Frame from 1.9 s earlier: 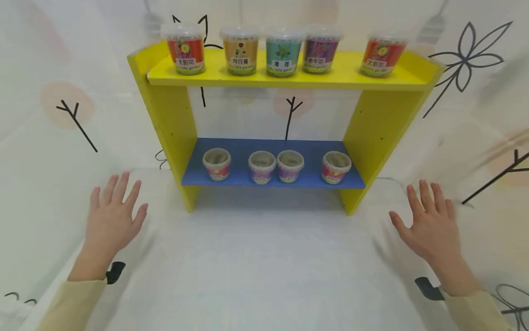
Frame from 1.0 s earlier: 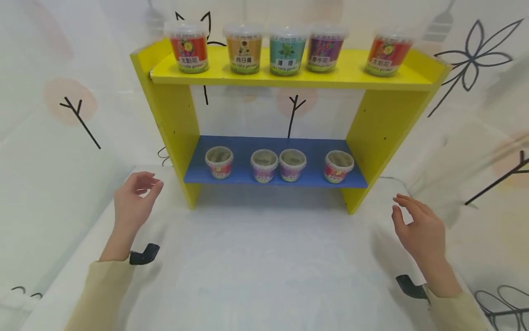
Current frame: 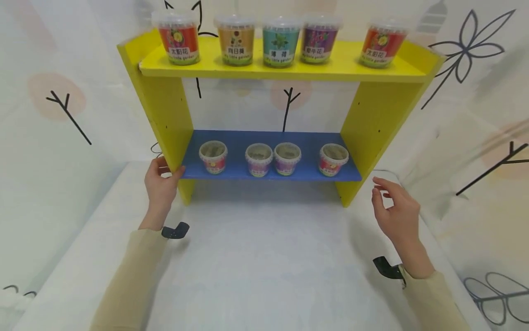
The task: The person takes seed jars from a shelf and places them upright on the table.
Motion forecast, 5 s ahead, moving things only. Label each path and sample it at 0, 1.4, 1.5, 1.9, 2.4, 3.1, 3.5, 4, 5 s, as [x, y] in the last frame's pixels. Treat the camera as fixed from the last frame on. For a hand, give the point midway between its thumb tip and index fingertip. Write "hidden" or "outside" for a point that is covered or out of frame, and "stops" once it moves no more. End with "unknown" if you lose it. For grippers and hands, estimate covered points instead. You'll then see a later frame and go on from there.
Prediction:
red-labeled seed jar: [382, 45] [382, 45] [382, 45] [382, 45] [382, 45] [386, 44] [390, 46] [407, 58] [362, 138]
right hand: [384, 185] [420, 115] [420, 106] [421, 59] [412, 28] [407, 28] [412, 29] [432, 43] [381, 136]

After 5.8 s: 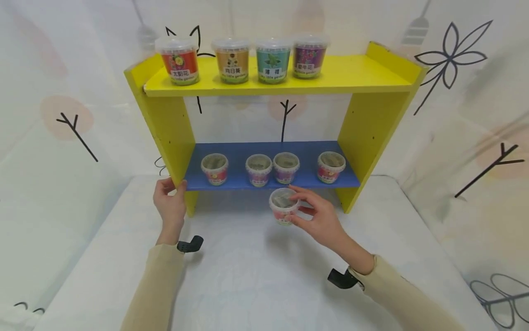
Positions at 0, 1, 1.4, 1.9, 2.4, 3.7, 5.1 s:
red-labeled seed jar: [284, 205] [246, 216] [234, 217] [223, 220] [217, 221] stops
right hand: [297, 209] [258, 219] [244, 221] [233, 225] [225, 229] [279, 162] [341, 38]

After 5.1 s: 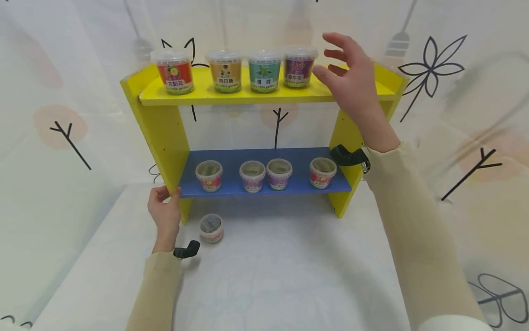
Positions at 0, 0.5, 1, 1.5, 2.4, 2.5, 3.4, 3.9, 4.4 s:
purple-labeled seed jar: [299, 67] [299, 67] [304, 69] [310, 69] [317, 76] [319, 78] [314, 113] [307, 141] [300, 170]
right hand: [327, 50] [316, 56] [315, 60] [322, 59] [330, 67] [332, 70] [328, 109] [320, 140] [312, 175]

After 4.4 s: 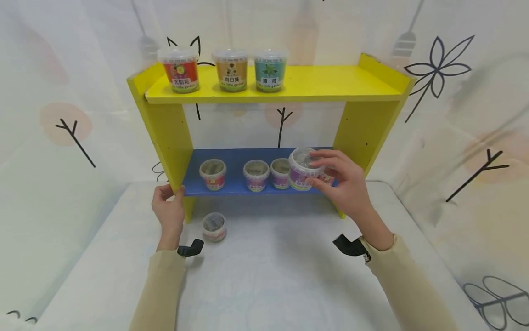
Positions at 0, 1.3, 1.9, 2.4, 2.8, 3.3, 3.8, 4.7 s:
purple-labeled seed jar: [304, 169] [267, 221] [252, 223] [247, 223] stops
right hand: [317, 175] [279, 226] [263, 226] [258, 229] [258, 229] [260, 226] [268, 217] [303, 158]

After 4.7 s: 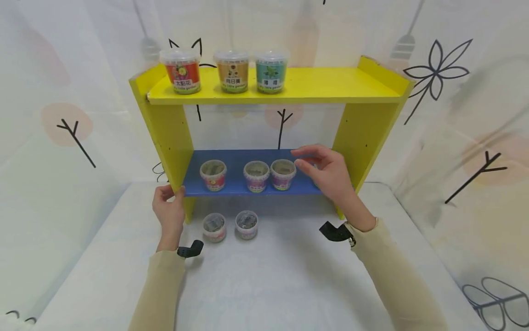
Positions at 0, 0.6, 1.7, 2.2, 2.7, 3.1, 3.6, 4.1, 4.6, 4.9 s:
teal-labeled seed jar: [271, 73] [271, 73] [271, 73] [278, 73] [284, 74] [290, 74] [296, 87] [298, 107] [294, 137] [290, 155]
right hand: [304, 159] [322, 108] [287, 63] [291, 65] [297, 67] [304, 67] [312, 83] [316, 104] [310, 136] [306, 157]

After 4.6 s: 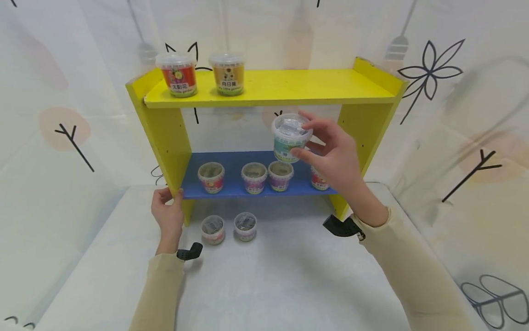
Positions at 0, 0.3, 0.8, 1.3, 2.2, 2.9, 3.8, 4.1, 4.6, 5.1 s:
teal-labeled seed jar: [290, 138] [287, 156] [287, 176] [287, 200] [281, 217] [276, 223] stops
right hand: [305, 137] [302, 158] [302, 180] [301, 206] [293, 221] [289, 229] [286, 227] [288, 223] [292, 208] [298, 172]

